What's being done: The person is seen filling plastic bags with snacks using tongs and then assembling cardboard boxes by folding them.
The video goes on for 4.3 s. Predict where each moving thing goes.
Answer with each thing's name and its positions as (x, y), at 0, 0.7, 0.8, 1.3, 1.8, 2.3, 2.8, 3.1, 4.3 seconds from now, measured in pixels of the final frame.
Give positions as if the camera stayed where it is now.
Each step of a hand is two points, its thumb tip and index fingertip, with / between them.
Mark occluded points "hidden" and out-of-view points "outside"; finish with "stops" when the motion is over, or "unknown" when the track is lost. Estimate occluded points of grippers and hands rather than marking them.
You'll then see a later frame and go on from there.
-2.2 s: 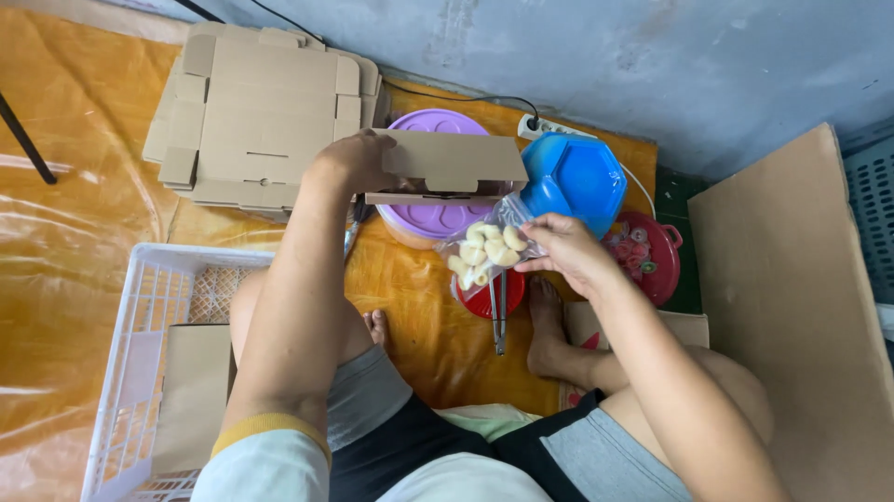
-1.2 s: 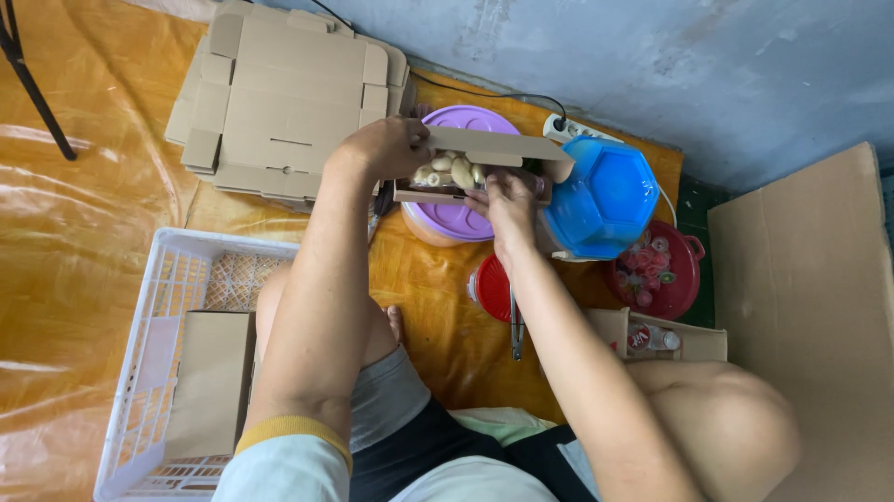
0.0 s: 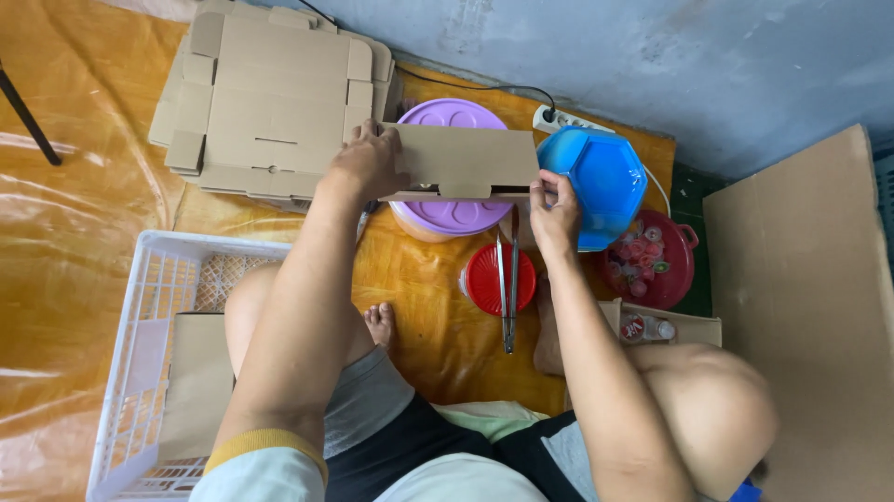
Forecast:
clear plastic bag of pale snacks: (451, 180) (471, 188) (471, 188) (471, 188) hidden hidden hidden hidden hidden
left hand: (410, 185)/(392, 152) (450, 188)/(459, 155) (448, 189)/(459, 157) (465, 185)/(468, 149) (470, 187)/(467, 155) (471, 191)/(469, 157) (456, 201)/(463, 154) (466, 199)/(463, 159) (455, 197)/(474, 171)
right hand: (535, 184)/(540, 173) (516, 192)/(547, 178) (510, 194)/(544, 179) (524, 194)/(534, 195) (486, 191)/(495, 187) (493, 191)/(498, 181) (539, 188)/(561, 167) (527, 189)/(537, 170) (520, 192)/(529, 176)

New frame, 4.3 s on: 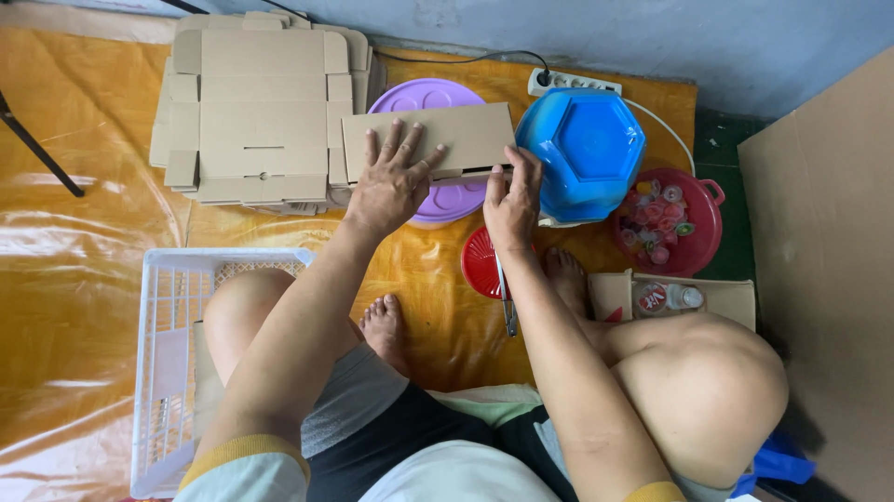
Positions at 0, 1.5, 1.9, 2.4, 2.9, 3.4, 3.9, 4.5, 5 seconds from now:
folded brown cardboard box: (429, 144) (427, 141) (430, 138) (425, 105) (432, 129) (483, 208) (329, 244) (258, 409) (246, 428)
left hand: (428, 179)/(445, 149) (426, 182)/(442, 150) (427, 181)/(440, 149) (405, 153)/(365, 165) (400, 143)/(357, 122) (415, 236)/(393, 183) (205, 349)/(185, 280) (195, 445)/(186, 420) (185, 460)/(181, 438)
right hand: (496, 165)/(503, 146) (468, 158)/(505, 155) (471, 155)/(521, 152) (470, 146)/(501, 147) (501, 158)/(535, 144) (450, 244)/(486, 211) (573, 257)/(556, 229) (636, 244)/(621, 230) (627, 250)/(616, 241)

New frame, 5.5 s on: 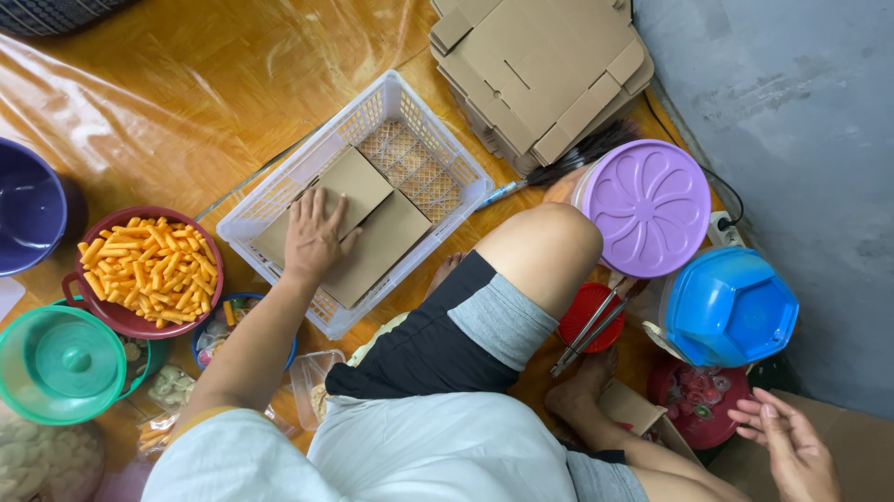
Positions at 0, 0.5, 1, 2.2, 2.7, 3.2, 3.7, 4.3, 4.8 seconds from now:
folded brown cardboard box: (321, 212) (319, 199) (313, 184) stops
feather duster with blue handle: (560, 166) (560, 166) (560, 166) (588, 141) (587, 141) (619, 68) (619, 79) (512, 64) (577, 23)
left hand: (352, 228)/(336, 190) (348, 223)/(337, 185) (481, 195)/(482, 195) (533, 169)/(519, 160) (541, 183)/(528, 172) (584, 136)/(581, 143) (610, 152)/(604, 149) (470, 49)/(450, 47) (479, 62)/(461, 50)
right hand: (769, 414)/(759, 396) (766, 432)/(761, 412) outside (615, 353)/(629, 350) (576, 376)/(600, 366) (616, 361)/(636, 321) (589, 209)/(598, 193) (537, 153)/(546, 145) (539, 105)/(545, 104)

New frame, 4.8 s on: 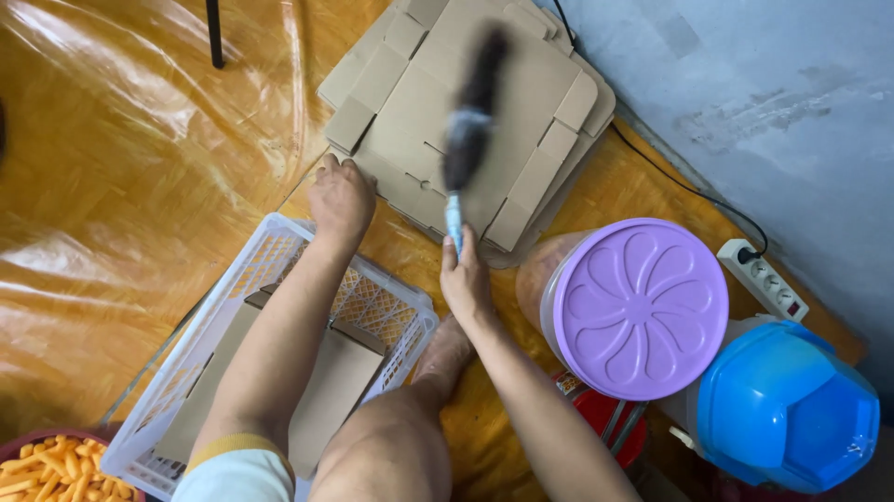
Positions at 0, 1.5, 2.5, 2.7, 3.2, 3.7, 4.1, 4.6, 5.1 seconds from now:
feather duster with blue handle: (468, 128) (556, 170) (438, 170) (513, 171) (402, 193) (453, 108) (473, 132) (680, 139) (493, 164)
die-cut cardboard box blank: (464, 123) (465, 124) (468, 122) (458, 118) (466, 127) (468, 117) (462, 107) (462, 70) (444, 115)
left hand: (373, 187)/(347, 180) (344, 143)/(335, 137) (373, 167)/(360, 171) (372, 167)/(368, 169) (367, 172)/(386, 182) (396, 203)/(392, 175) (402, 194)/(407, 191) (379, 105)/(386, 94) (322, 134)/(328, 139)
right hand: (447, 242)/(458, 228) (487, 257)/(502, 247) (450, 286)/(454, 280) (467, 290)/(471, 284) (456, 290)/(459, 286) (459, 215)/(462, 218) (486, 268)/(488, 262) (579, 379)/(574, 347) (485, 338)/(487, 316)

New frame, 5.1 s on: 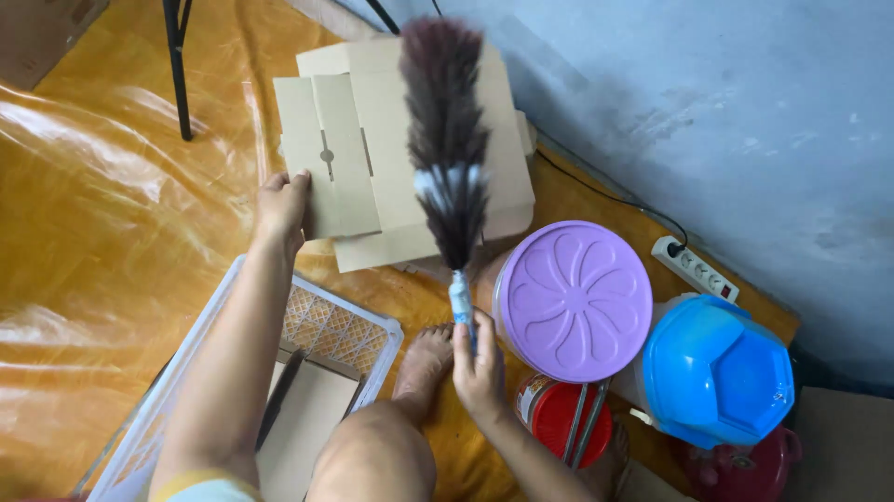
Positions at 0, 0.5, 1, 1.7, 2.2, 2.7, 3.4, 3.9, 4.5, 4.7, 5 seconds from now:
feather duster with blue handle: (450, 181) (386, 197) (482, 188) (400, 184) (377, 205) (478, 198) (461, 186) (407, 221) (445, 266) stops
die-cut cardboard box blank: (405, 151) (410, 143) (399, 138) (408, 167) (408, 164) (406, 166) (407, 163) (409, 170) (363, 141) (380, 144) (635, 249)
left hand: (299, 173)/(304, 177) (326, 180)/(324, 190) (302, 205)/(312, 201) (313, 188)/(306, 192) (305, 172)/(307, 189) (312, 182)/(312, 187) (311, 182)/(314, 184) (327, 181)/(321, 182) (310, 150)/(305, 145) (344, 134)/(334, 130) (760, 127)/(757, 121)
right hand: (461, 330)/(461, 312) (433, 295)/(438, 288) (466, 315)/(464, 301) (435, 278)/(440, 276) (417, 297)/(420, 292) (455, 299)/(458, 296) (438, 289)/(442, 287) (443, 307)/(445, 308) (429, 329)/(458, 305) (422, 341)/(484, 291) (685, 326)/(684, 297)

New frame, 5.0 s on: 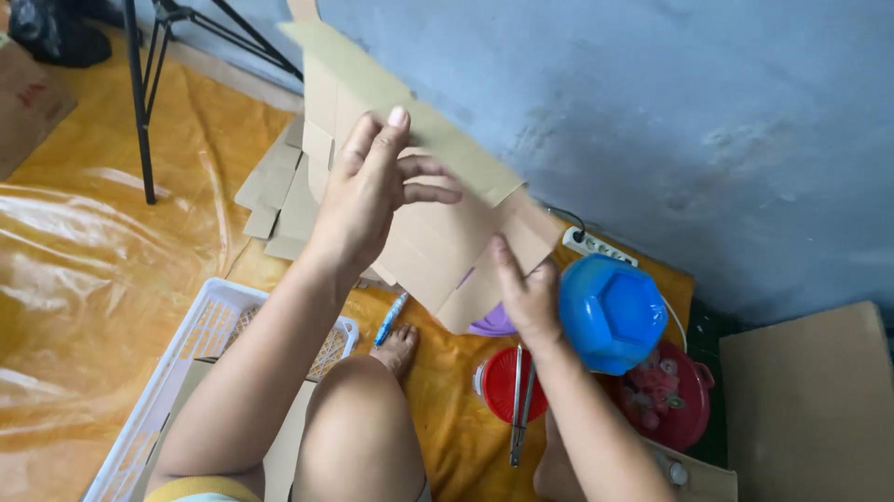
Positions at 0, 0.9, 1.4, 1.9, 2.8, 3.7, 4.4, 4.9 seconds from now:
die-cut cardboard box blank: (426, 195) (683, 282) (700, 297) (697, 314) (688, 335) (665, 346) (671, 346) (659, 370)
left hand: (391, 118)/(413, 121) (582, 154)/(594, 119) (586, 187)/(614, 129) (631, 191)/(641, 177) (654, 209)/(652, 209) (631, 190)/(634, 185) (636, 183)/(643, 188) (621, 289)/(617, 254)
right hand: (496, 247)/(498, 235) (849, 320)/(850, 298) outside outside/(874, 312) (892, 316)/(856, 304) outside/(848, 284) (857, 307)/(844, 282) (782, 311)/(772, 287)

